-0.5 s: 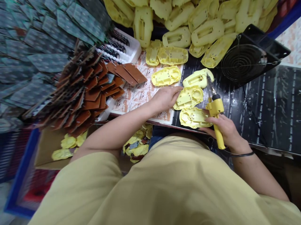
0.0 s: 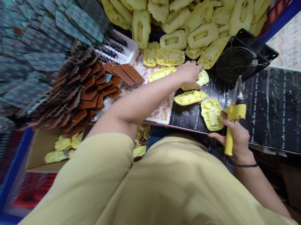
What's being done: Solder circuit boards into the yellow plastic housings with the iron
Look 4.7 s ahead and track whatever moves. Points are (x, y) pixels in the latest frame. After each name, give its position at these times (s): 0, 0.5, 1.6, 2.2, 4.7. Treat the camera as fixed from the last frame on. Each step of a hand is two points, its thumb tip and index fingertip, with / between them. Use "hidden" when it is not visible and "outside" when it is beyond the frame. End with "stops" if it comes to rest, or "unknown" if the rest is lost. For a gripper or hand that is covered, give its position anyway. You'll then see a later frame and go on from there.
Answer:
yellow soldering iron: (235, 116) (226, 113) (207, 113) (224, 107) hidden
yellow plastic housing: (212, 114) (205, 113) (189, 118) stops
yellow plastic housing: (198, 79) (187, 86) (187, 78) (190, 78) (190, 78)
left hand: (200, 85)/(202, 67) (187, 99)/(191, 88) (182, 90)/(189, 85) (131, 67)/(136, 68) (185, 113)/(185, 114)
right hand: (211, 128)/(220, 120) (214, 124)/(212, 122) (195, 126)/(196, 120) (206, 116)/(206, 112) unknown

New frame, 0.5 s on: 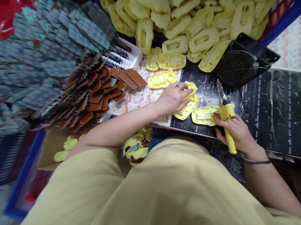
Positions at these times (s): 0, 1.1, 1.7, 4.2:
yellow soldering iron: (227, 116) (207, 116) (224, 110) hidden
yellow plastic housing: (206, 116) (190, 121) stops
yellow plastic housing: (187, 89) (188, 81) (191, 81) (191, 81)
left hand: (188, 102)/(192, 91) (183, 93)/(190, 88) (134, 73)/(139, 73) (186, 116)/(186, 117)
right hand: (215, 127)/(213, 125) (196, 129)/(197, 123) (207, 119)/(207, 115) unknown

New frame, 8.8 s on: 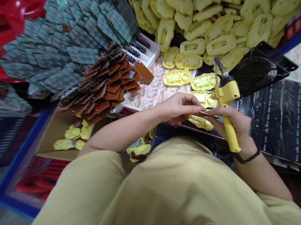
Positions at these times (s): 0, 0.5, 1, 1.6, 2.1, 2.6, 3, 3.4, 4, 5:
yellow soldering iron: (227, 100) (223, 88) (252, 110) (245, 127) (235, 123) (239, 124) (237, 124) (247, 123) (243, 125) (236, 127)
yellow plastic housing: (203, 99) (203, 98) (206, 104) stops
brown circuit board: (190, 113) (171, 112) (182, 112) (183, 111) stops
left hand: (209, 114)/(202, 110) (198, 100)/(198, 98) (199, 103)/(202, 105) (199, 102)/(201, 103) (200, 102)/(201, 103) (200, 103)/(201, 103) (199, 103)/(201, 103) (200, 102)/(201, 103) (200, 102)/(201, 103) (198, 104)/(200, 105)
right hand: (204, 116)/(206, 113) (207, 103)/(210, 97) (227, 119)/(231, 114) (237, 130)/(252, 122) (227, 129)/(233, 128) (230, 129)/(236, 128) (230, 129)/(237, 130) (237, 127)/(255, 115) (237, 131)/(245, 132) (232, 133)/(237, 134)

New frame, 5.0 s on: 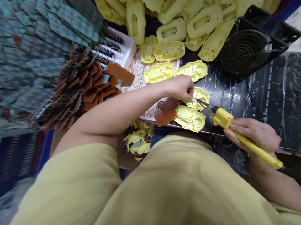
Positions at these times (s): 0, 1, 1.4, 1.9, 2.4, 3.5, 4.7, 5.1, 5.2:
yellow soldering iron: (228, 122) (237, 122) (242, 116) (231, 87) (206, 64) (215, 99) (219, 103) (239, 133) (230, 135)
yellow plastic housing: (190, 118) (190, 118) (190, 118) (181, 128) hidden hidden hidden hidden hidden
yellow plastic housing: (196, 98) (196, 98) (196, 98) (182, 106) hidden hidden hidden hidden hidden
yellow plastic housing: (192, 71) (192, 71) (192, 71) (192, 71) (191, 74) (191, 108) stops
left hand: (187, 99)/(189, 100) (187, 99)/(190, 100) (187, 99)/(190, 100) (160, 127)/(171, 118) (150, 89)/(157, 81) (120, 55)/(119, 55) (182, 105)/(185, 106) stops
right hand: (224, 128)/(229, 131) (226, 127)/(234, 122) (226, 127)/(251, 110) (214, 103)/(212, 100) (194, 83)/(196, 74) (199, 113)/(201, 109) (200, 118)/(201, 111) (229, 139)/(237, 132) (225, 139)/(231, 135)

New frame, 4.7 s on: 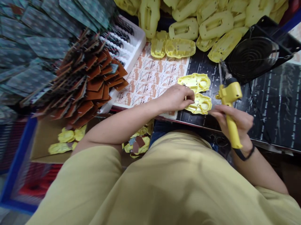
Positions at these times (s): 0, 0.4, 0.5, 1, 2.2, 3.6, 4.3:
yellow soldering iron: (230, 100) (244, 129) (236, 131) (228, 129) (236, 122) (224, 84) (209, 75)
brown circuit board: hidden hidden hidden hidden (162, 98) (171, 102) (171, 102)
left hand: (189, 102)/(192, 104) (189, 103)/(191, 104) (189, 103)/(191, 104) (188, 103)/(191, 104) (188, 101)/(190, 102) (121, 51)/(129, 50) unknown
right hand: (210, 114)/(211, 107) (234, 135)/(243, 128) (229, 135)/(238, 130) (223, 134)/(225, 135) (231, 126)/(236, 121) (210, 99)/(208, 94) (198, 90)/(198, 84)

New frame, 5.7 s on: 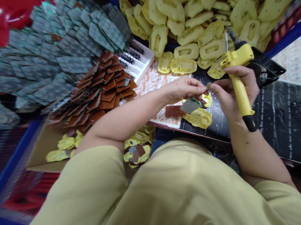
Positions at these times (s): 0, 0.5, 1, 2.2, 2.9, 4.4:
yellow soldering iron: (238, 67) (216, 93) (279, 120) (225, 125) (234, 124) hidden
green circuit board: (190, 106) (180, 98) (173, 93) stops
left hand: (209, 89)/(205, 96) (193, 100)/(196, 100) (194, 101)/(196, 102) (194, 102)/(196, 103) (195, 100)/(197, 102) (195, 100)/(196, 101)
right hand: (207, 84)/(219, 70) (203, 105)/(203, 98) (299, 128)/outside (217, 128)/(224, 131) (227, 127)/(235, 125) unknown

